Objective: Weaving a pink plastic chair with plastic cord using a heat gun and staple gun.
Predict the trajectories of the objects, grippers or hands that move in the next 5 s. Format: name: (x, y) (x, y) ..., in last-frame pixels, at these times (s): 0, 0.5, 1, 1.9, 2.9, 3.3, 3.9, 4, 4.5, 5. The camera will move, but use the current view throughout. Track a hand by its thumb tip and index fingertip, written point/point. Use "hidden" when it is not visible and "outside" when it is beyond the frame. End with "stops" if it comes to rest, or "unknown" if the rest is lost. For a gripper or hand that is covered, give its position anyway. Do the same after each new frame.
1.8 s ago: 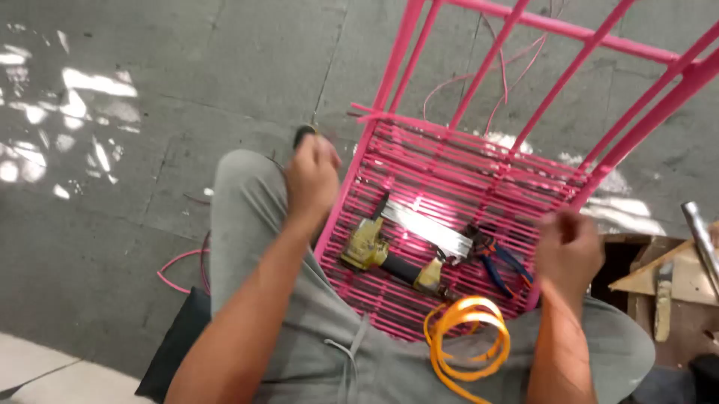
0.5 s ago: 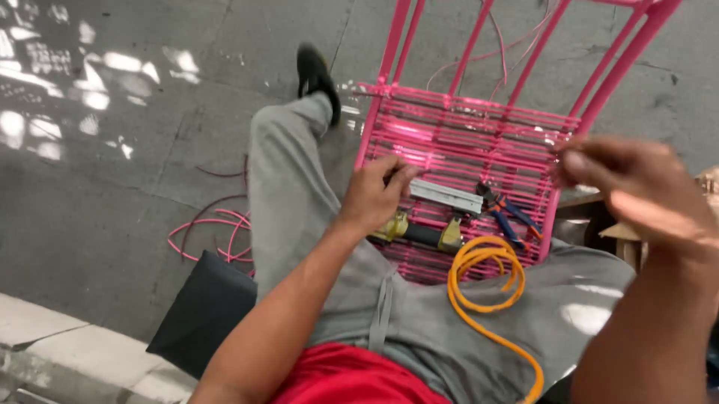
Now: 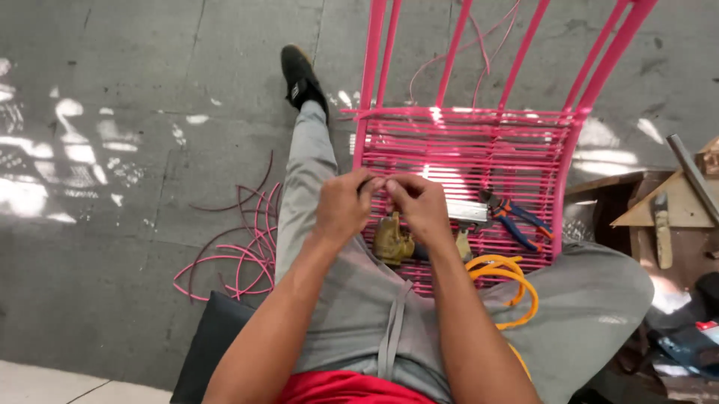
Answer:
yellow pneumatic staple gun with orange hose: (418, 233) (418, 233) (418, 233) (418, 233) (418, 233) (411, 240) (422, 234) (423, 230) (428, 181) (426, 158)
pink plastic cord strand: (380, 181) (364, 115) (378, 109) (370, 110) (367, 110) (356, 113) (366, 109) (369, 106) (376, 109) (381, 105)
left hand: (377, 179)/(375, 180) (358, 98)/(355, 84) (367, 104)/(361, 109) (372, 106)/(357, 109) (366, 106)/(351, 113) (355, 111)/(337, 115) (361, 108)/(349, 110) (365, 106)/(355, 109) (373, 107)/(364, 115) (377, 107)/(370, 114)
right hand: (388, 191)/(382, 187) (379, 130)/(391, 121) (393, 116)/(406, 116) (384, 130)/(381, 99) (409, 234)/(421, 204) (415, 241)/(423, 216) (412, 256)/(415, 205) (403, 261)/(409, 202) (397, 188)/(400, 176) (392, 159)/(394, 144)

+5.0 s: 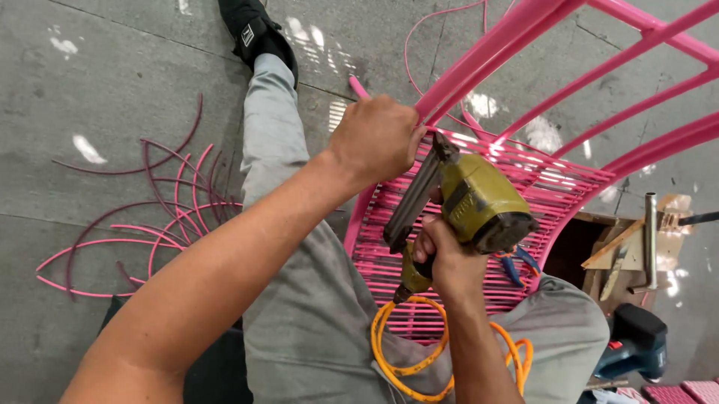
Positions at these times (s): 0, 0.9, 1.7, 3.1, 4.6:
yellow pneumatic staple gun with orange hose: (455, 211) (458, 207) (457, 225) (419, 273) (419, 273)
pink plastic cord strand: (427, 129) (430, 127) (432, 123) (402, 146) (399, 134)
left hand: (422, 132)/(404, 133) (425, 128)/(408, 130) (427, 124)/(406, 125) (388, 126)/(411, 159) (312, 215)/(320, 211)
right hand: (429, 222)/(430, 194) (424, 219)/(429, 189) (425, 250)/(432, 249) (522, 279)/(531, 251) (494, 265)/(515, 239)

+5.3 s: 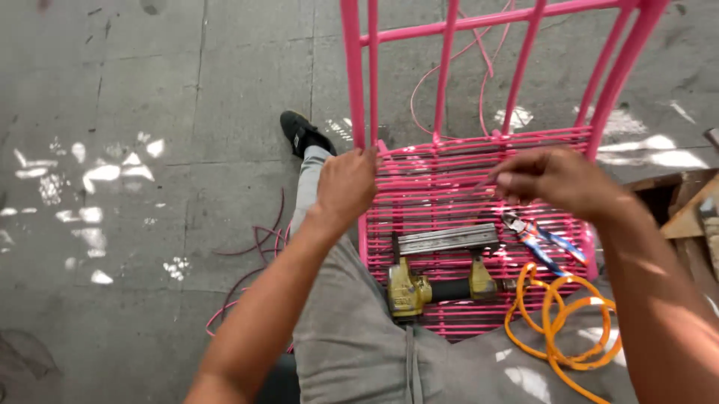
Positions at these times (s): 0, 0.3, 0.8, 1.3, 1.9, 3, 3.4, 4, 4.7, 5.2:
yellow pneumatic staple gun with orange hose: (440, 273) (440, 273) (440, 273) (440, 273) (440, 273) (436, 270) (430, 218) (408, 192) stops
pink plastic cord strand: (433, 180) (407, 176) (376, 154) (386, 149) (378, 149) (368, 147) (366, 145) stops
left hand: (375, 163)/(367, 152) (371, 158)/(368, 160) (371, 152)/(368, 151) (374, 147)/(365, 147) (373, 150)/(355, 153) (369, 145)/(355, 155) stops
right hand: (502, 184)/(490, 179) (456, 184)/(453, 183) (384, 159)/(382, 166) (401, 148)/(407, 152) (386, 145)/(393, 145) (430, 306)/(411, 258) (402, 231)/(410, 229) (387, 211)/(383, 189) stops

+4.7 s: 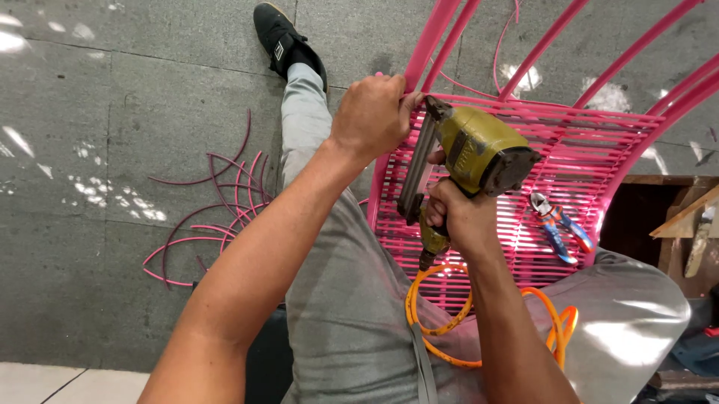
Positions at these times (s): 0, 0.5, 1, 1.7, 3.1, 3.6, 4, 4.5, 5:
yellow pneumatic staple gun with orange hose: (463, 168) (458, 169) (467, 189) (462, 268) (475, 244) stops
pink plastic cord strand: (424, 97) (421, 99) (421, 97) (448, 97) stops
left hand: (420, 94)/(400, 99) (416, 93)/(397, 101) (418, 91)/(393, 95) (310, 197)/(313, 196) (479, 167)/(492, 110) (486, 177)/(483, 123) (472, 201)/(477, 162) (482, 195)/(482, 183) outside
right hand: (434, 188)/(432, 160) (429, 191)/(428, 160) (453, 221)/(455, 205) (455, 315)/(450, 260) (510, 100)/(527, 93) (513, 128)/(527, 96) (512, 197)/(530, 157) (508, 205)/(512, 187) (532, 179)/(528, 170)

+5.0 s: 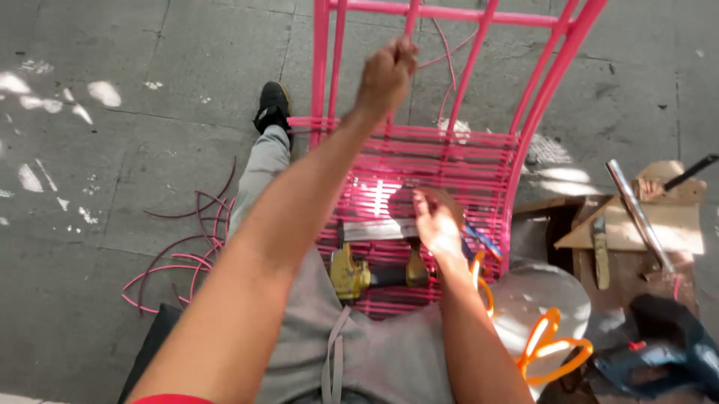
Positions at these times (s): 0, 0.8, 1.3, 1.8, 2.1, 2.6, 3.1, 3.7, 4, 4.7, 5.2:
pink woven chair: (418, 139) (415, 136) (409, 138) (418, 145) (417, 133) (413, 137) (408, 155) (424, 161) (455, 157) (393, 147) (393, 147)
metal-handled hammer: (640, 218) (640, 218) (640, 218) (640, 218) (640, 218) (640, 218) (640, 218) (640, 218) (640, 218) (616, 220) (624, 244)
left hand: (409, 40)/(416, 62) (371, 47)/(383, 62) (351, 44)/(372, 56) (355, 189)/(353, 158) (416, 189)/(415, 147) (287, 165)/(286, 171) (299, 170)/(303, 182) (318, 197)/(316, 203) (344, 198)/(342, 199) (367, 182)/(353, 147) (359, 193)/(348, 162)
right hand: (418, 198)/(418, 193) (571, 59)/(536, 58) (549, 131)/(546, 127) (495, 219)/(496, 221) (494, 219)/(496, 217) (510, 210)/(501, 223) (495, 221)/(487, 235) (515, 238)/(508, 251) (494, 241)/(501, 234) (646, 245)/(642, 243) (660, 243)/(671, 248)

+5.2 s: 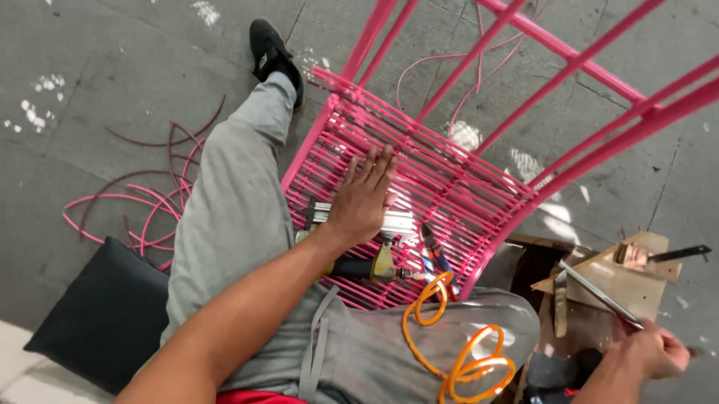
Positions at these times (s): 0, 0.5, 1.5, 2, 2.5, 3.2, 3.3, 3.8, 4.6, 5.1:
metal-handled hammer: (612, 303) (545, 218) (442, 148) (462, 164) (424, 175) (434, 156) (425, 175) (420, 170) (424, 164) (429, 158)
left hand: (394, 195)/(393, 157) (395, 178)/(397, 139) (398, 177)/(399, 139) (392, 172)/(398, 140) (395, 182)/(395, 146) (397, 184)/(397, 146) (396, 187)/(396, 148) (397, 186)/(398, 147) (397, 185)/(398, 146) (395, 180)/(396, 145)
right hand: (648, 316)/(654, 322) (529, 219)/(530, 189) (442, 153)/(435, 131) (458, 165)/(453, 144) (423, 174)/(420, 157) (431, 160)/(433, 149) (423, 174)/(422, 158) (416, 173)/(418, 159) (419, 167)/(421, 158) (432, 169)/(438, 160)

